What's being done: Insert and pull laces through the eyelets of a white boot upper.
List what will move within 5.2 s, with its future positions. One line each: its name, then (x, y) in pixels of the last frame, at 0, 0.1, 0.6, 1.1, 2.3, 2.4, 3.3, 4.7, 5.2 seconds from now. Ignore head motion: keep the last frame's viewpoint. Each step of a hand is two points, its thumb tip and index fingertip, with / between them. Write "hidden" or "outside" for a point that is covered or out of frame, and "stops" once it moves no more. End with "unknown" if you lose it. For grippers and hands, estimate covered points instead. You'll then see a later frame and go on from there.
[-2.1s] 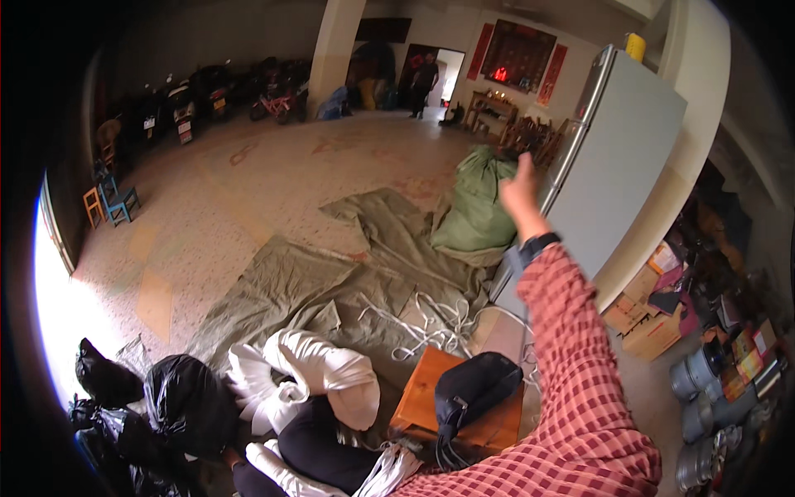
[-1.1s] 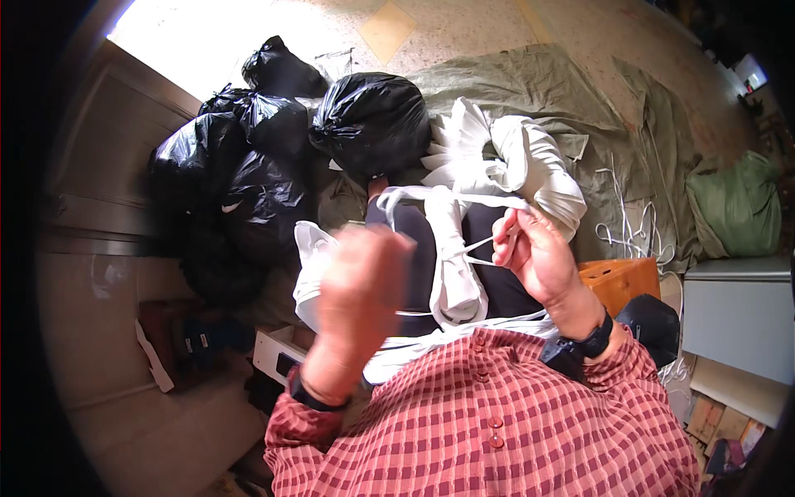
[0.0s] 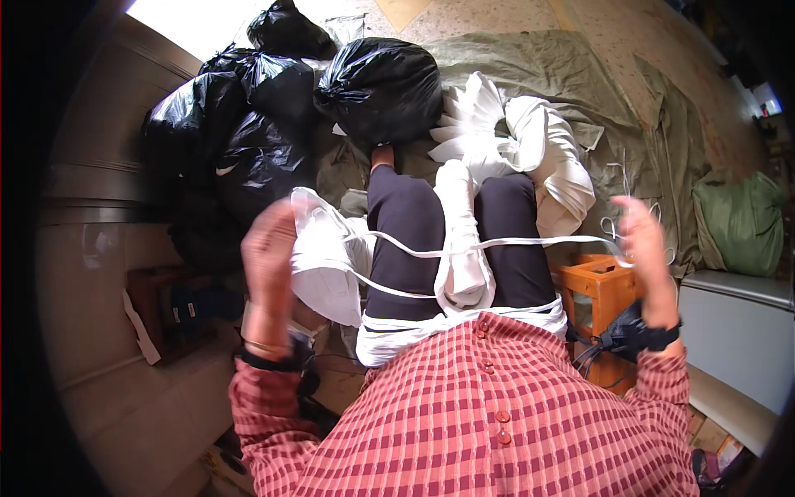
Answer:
white shoelace: (478, 246) (469, 246) (462, 246) (459, 247) (456, 246) (453, 246) (426, 233) (491, 235) (444, 226)
left hand: (285, 226)/(296, 214) (388, 260)/(395, 252) (433, 255)/(435, 250) (428, 252)/(428, 253) (427, 249)/(427, 248) (427, 249)/(428, 248) (454, 268)/(443, 249) (474, 253)/(476, 244) (445, 256)/(451, 247)
right hand: (634, 215)/(621, 204) (562, 244)/(547, 230) (501, 249)/(498, 242) (493, 247)/(493, 244) (488, 245)/(487, 241) (486, 246)/(486, 241) (494, 255)/(492, 231) (544, 246)/(545, 250) (475, 234)/(470, 217)

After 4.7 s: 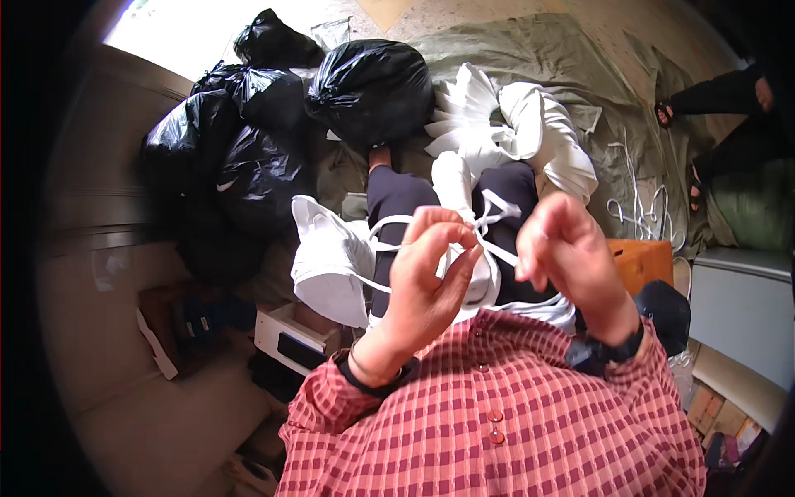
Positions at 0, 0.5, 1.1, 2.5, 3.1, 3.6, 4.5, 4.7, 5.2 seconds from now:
white boot upper: (463, 236) (464, 234) (456, 233) (459, 232) (452, 209) (457, 204) (456, 234) stops
white shoelace: (478, 230) (437, 223) (447, 223) (441, 221) (457, 203) (473, 200) (371, 187) (420, 209) (448, 221)
left hand: (465, 249)/(465, 240) (440, 254)/(445, 244) (449, 256)/(449, 252) (447, 250)/(447, 246) (453, 246)/(446, 234) (451, 222)/(449, 221) (183, 110)/(188, 103) (323, 158)/(324, 148) (453, 253)/(446, 247)
right hand: (534, 237)/(535, 241) (470, 229)/(464, 212) (474, 277)/(469, 262) (481, 247)/(475, 229) (450, 244)/(458, 233) (470, 235)/(463, 221) (475, 244)/(470, 234) (476, 244)/(468, 236) (473, 244)/(466, 227)

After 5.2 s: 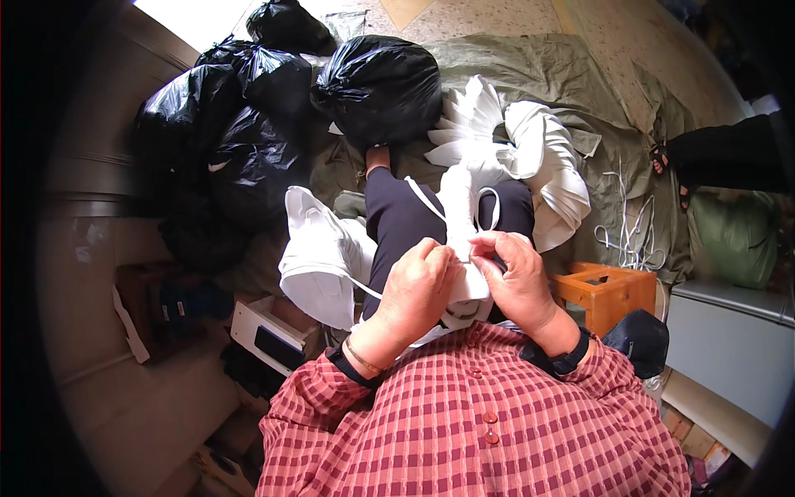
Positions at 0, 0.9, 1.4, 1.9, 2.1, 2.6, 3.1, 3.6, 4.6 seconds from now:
white shoelace: (453, 234) (465, 217) (432, 270) (478, 225) (476, 220) (478, 226) (472, 251) (466, 250) (477, 234)
left hand: (454, 266)/(448, 260) (424, 247)/(427, 245) (302, 316)/(303, 319) (451, 260)/(451, 247) (451, 259)/(450, 250) (449, 245)/(433, 253) (438, 306)/(436, 297) (446, 280)/(445, 270) (436, 286)/(445, 264)
right hand: (476, 259)/(472, 242) (449, 227)/(450, 227) (500, 240)/(492, 243) (508, 226)/(497, 238) (505, 219)/(494, 228) (516, 198)/(507, 209) (465, 271)/(485, 252) (475, 254)/(468, 251) (510, 210)/(498, 218)

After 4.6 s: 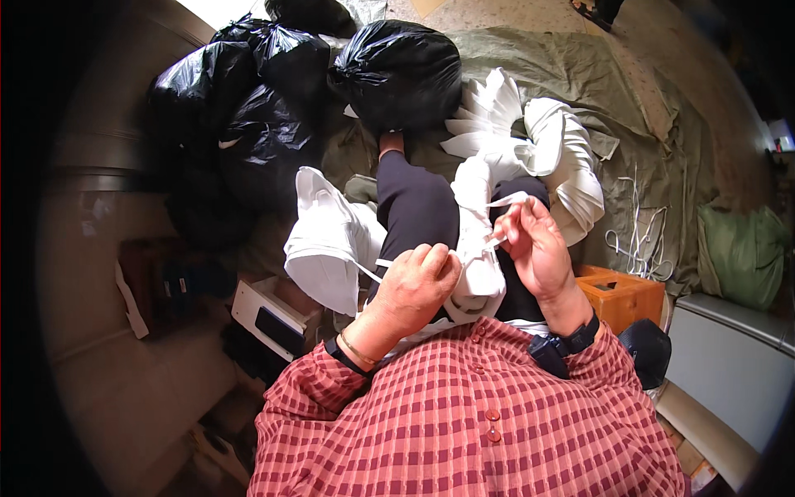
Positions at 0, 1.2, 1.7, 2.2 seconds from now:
white shoelace: (492, 230) (486, 231) (482, 231) (480, 241)
left hand: (446, 280)/(457, 257) (454, 264)/(458, 245) (430, 257)/(436, 244) (451, 239)/(450, 277)
right hand: (528, 207)/(515, 214) (512, 211)/(493, 222) (491, 233)/(506, 218) (494, 268)/(497, 254)

